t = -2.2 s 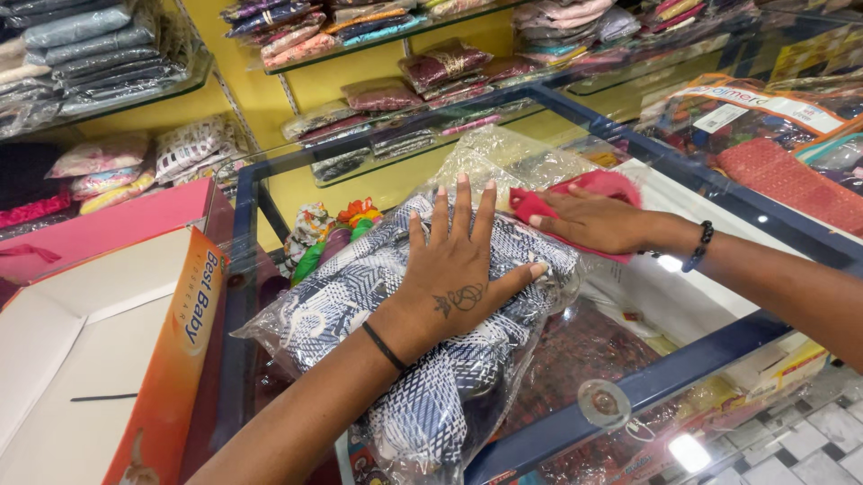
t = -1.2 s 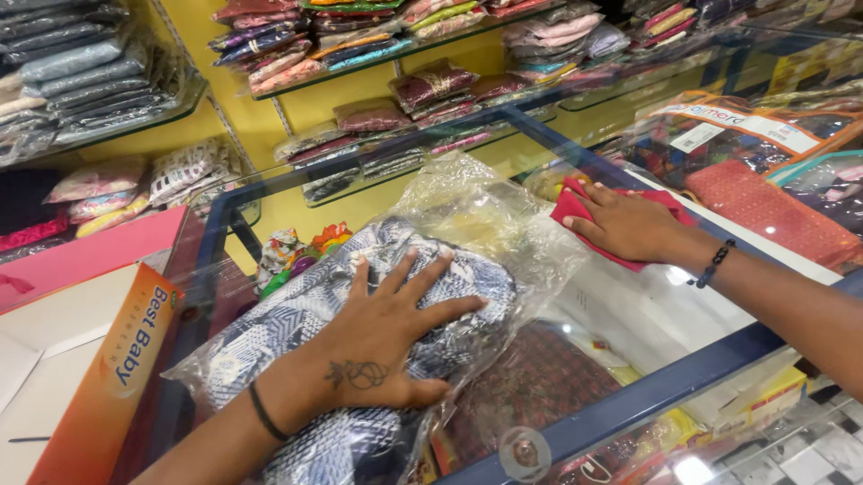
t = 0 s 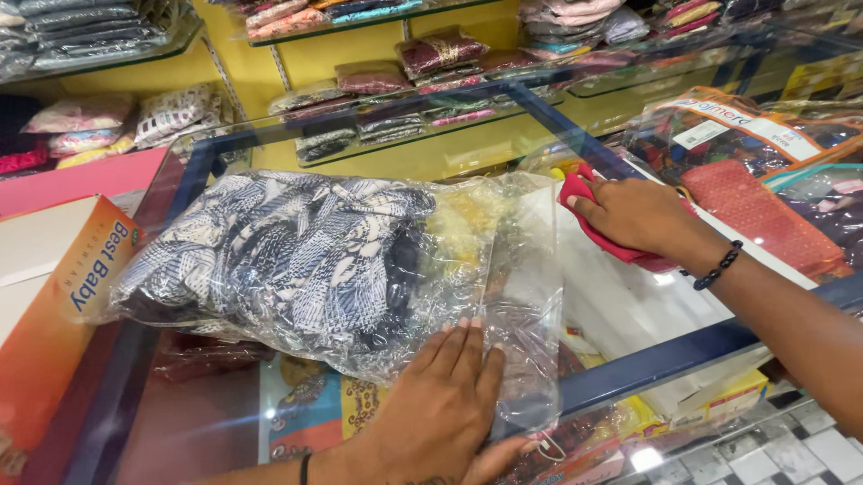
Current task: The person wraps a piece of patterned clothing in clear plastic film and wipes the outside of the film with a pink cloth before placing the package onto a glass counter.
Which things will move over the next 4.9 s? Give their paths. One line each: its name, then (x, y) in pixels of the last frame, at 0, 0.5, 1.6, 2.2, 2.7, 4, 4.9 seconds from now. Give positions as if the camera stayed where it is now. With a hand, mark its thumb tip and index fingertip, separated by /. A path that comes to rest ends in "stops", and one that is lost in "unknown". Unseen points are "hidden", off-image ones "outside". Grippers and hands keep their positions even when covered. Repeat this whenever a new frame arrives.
blue-and-white patterned garment in clear plastic bag: (317, 263) (292, 270) (304, 242) (309, 242) (308, 240) (314, 240) (294, 264)
pink cloth: (607, 226) (597, 172) (501, 340) (522, 339) (521, 346) (582, 198) (485, 280)
left hand: (527, 438)/(490, 346) (520, 437)/(483, 346) (487, 228)/(474, 225) (504, 224)/(505, 196) (510, 230)/(516, 198) (504, 308)/(522, 215) (505, 350)/(501, 346)
right hand: (573, 199)/(594, 187) (589, 145)/(608, 180) (532, 378)/(477, 341) (549, 379)/(495, 342) (550, 384)/(494, 346) (605, 178)/(577, 157) (483, 288)/(438, 279)

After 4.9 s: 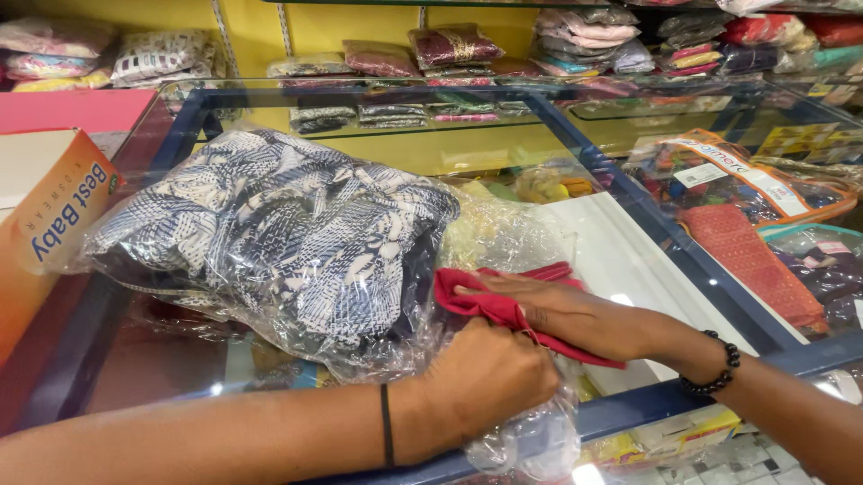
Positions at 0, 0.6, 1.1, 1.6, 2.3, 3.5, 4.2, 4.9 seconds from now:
blue-and-white patterned garment in clear plastic bag: (303, 249) (309, 251) (308, 254) (308, 250) (319, 247) (327, 252) (298, 239) (290, 231)
pink cloth: (519, 303) (532, 280) (532, 251) (561, 243) (488, 299) (577, 224) (473, 254) (503, 356)
left hand: (516, 374)/(511, 369) (559, 410)/(519, 333) (576, 456)/(529, 343) (568, 448)/(534, 349) (582, 463)/(536, 402) outside/(615, 469) (563, 383)/(549, 358) (450, 251)/(446, 220)
right hand: (519, 312)/(466, 292) (520, 294)/(505, 262) (521, 268)/(510, 236) (544, 240)/(542, 228) (459, 338)/(428, 280) (561, 209)/(577, 211) (458, 314)/(450, 241) (479, 426)/(439, 334)

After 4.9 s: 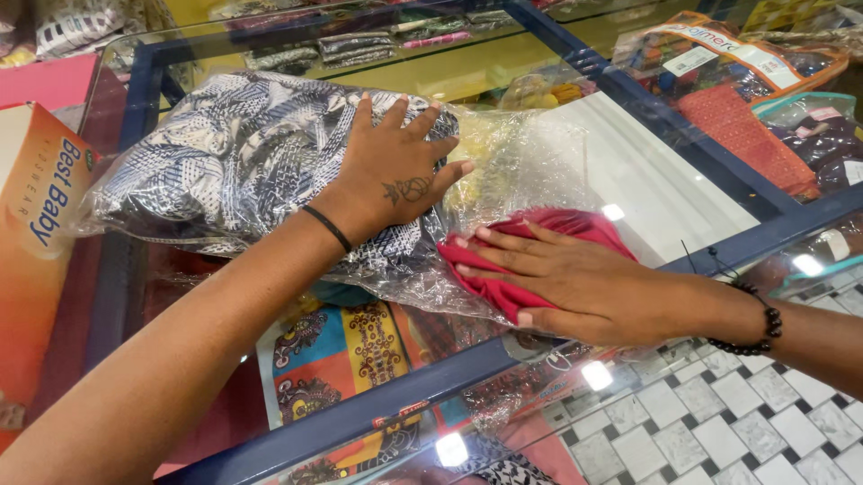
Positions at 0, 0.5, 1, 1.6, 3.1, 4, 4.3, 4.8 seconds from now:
blue-and-white patterned garment in clear plastic bag: (297, 175) (314, 178) (320, 190) (343, 183) (335, 192) (330, 193) (318, 188) (323, 187)
pink cloth: (533, 256) (588, 338) (697, 324) (609, 275) (526, 219) (522, 194) (509, 234) (521, 171)
left hand: (462, 169)/(450, 140) (462, 176)/(456, 137) (547, 297)/(529, 254) (523, 297)/(567, 194) (634, 363)/(625, 308) (525, 382)/(508, 372) (531, 380)/(508, 360) (531, 389)/(514, 372)
right hand: (519, 323)/(467, 247) (611, 384)/(545, 362) (730, 329)/(674, 325) (640, 294)/(591, 266) (510, 264)/(463, 231) (504, 231)/(470, 186) (496, 290)/(454, 227) (500, 211)/(469, 161)

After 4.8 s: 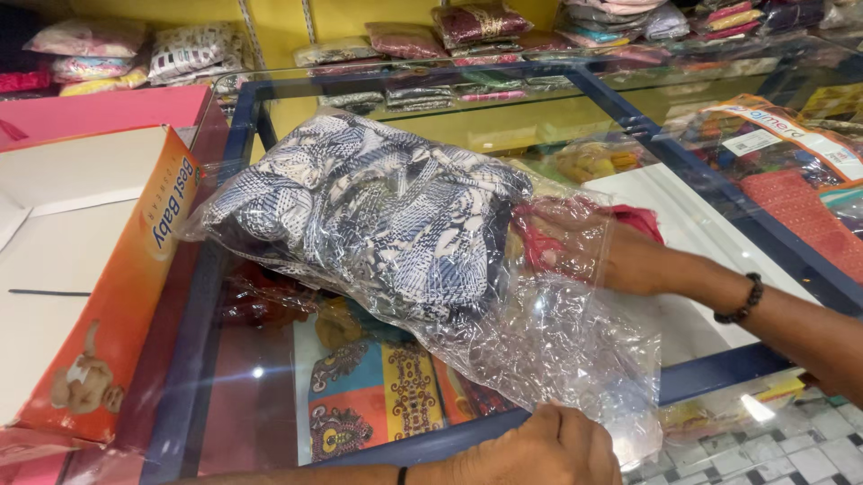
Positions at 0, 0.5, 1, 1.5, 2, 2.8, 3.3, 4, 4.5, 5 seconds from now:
blue-and-white patterned garment in clear plastic bag: (391, 229) (390, 232) (394, 226) (391, 233) (390, 234) (397, 238) (393, 243) (399, 247) (408, 250) (399, 242)
pink cloth: (580, 236) (563, 318) (590, 230) (565, 234) (632, 235) (575, 269) (565, 331) (520, 343) (504, 366) (589, 411)
left hand: (576, 466)/(560, 444) (568, 456)/(550, 441) (572, 461)/(562, 444) (561, 477)/(546, 453) (557, 463)/(540, 439) (578, 484)/(553, 448) outside/(555, 464) outside/(562, 461) (462, 252)/(450, 185) (461, 245)/(449, 183)
right hand: (555, 272)/(528, 220) (543, 365)/(503, 297) (560, 268)/(532, 231) (539, 274)/(513, 240) (584, 265)/(561, 224) (550, 307)/(514, 257) (552, 386)/(504, 324) (532, 402)/(492, 361) (514, 439)/(458, 366) outside/(524, 432)

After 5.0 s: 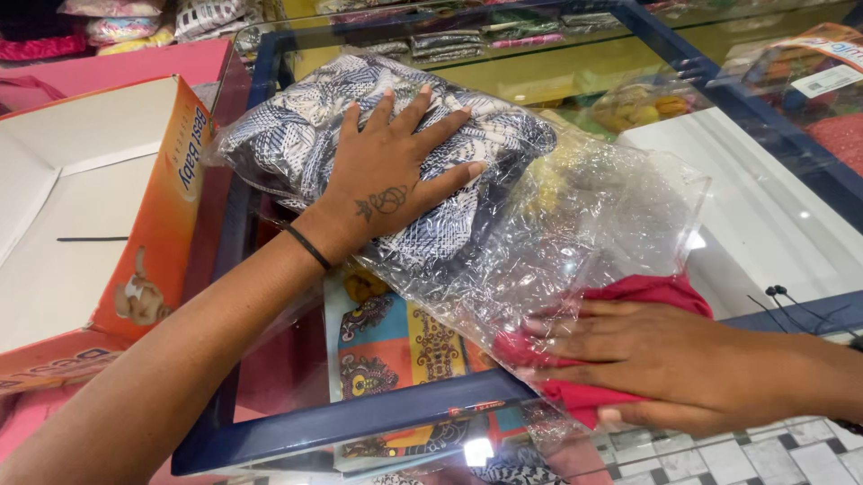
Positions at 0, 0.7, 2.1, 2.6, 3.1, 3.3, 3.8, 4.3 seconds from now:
blue-and-white patterned garment in clear plastic bag: (411, 175) (412, 176) (377, 170) (394, 167) (380, 178) (390, 183) (401, 186) (396, 198)
pink cloth: (607, 344) (698, 344) (571, 261) (674, 212) outside (763, 117) (809, 158) (809, 158)
left hand: (477, 177)/(464, 110) (466, 168)/(451, 104) (612, 402)/(612, 230) (613, 405)/(625, 276) (602, 401)/(632, 351) (599, 388)/(649, 337) (522, 356)/(574, 305) (517, 376)/(547, 335)
right hand: (608, 418)/(538, 363) (714, 376)/(650, 350) (589, 206)/(549, 197) (687, 170)/(662, 144) (784, 175)/(818, 103) (749, 169)/(789, 88) (686, 149)/(663, 116) (633, 116)/(615, 97)

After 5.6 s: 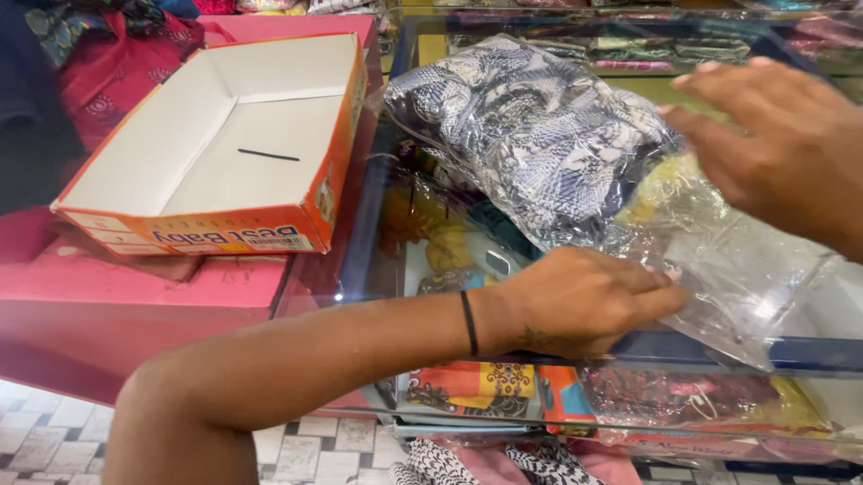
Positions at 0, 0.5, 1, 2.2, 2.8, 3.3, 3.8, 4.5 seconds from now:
blue-and-white patterned garment in clear plastic bag: (560, 155) (574, 160) (572, 164) (661, 161) (650, 166) (629, 154) (610, 151) (642, 157)
left hand: (626, 328)/(681, 299) (560, 281)/(603, 248) (530, 280)/(588, 259) (529, 170)/(512, 219) (524, 178)/(514, 225) (513, 182)/(515, 225) (513, 182)/(519, 230) (522, 164)/(524, 186)
right hand: (706, 146)/(680, 113) (806, 203)/(784, 140) (761, 228)/(715, 174) (791, 166)/(763, 194) outside (597, 204)/(571, 146) (663, 175)/(657, 110) (842, 122)/(811, 150)

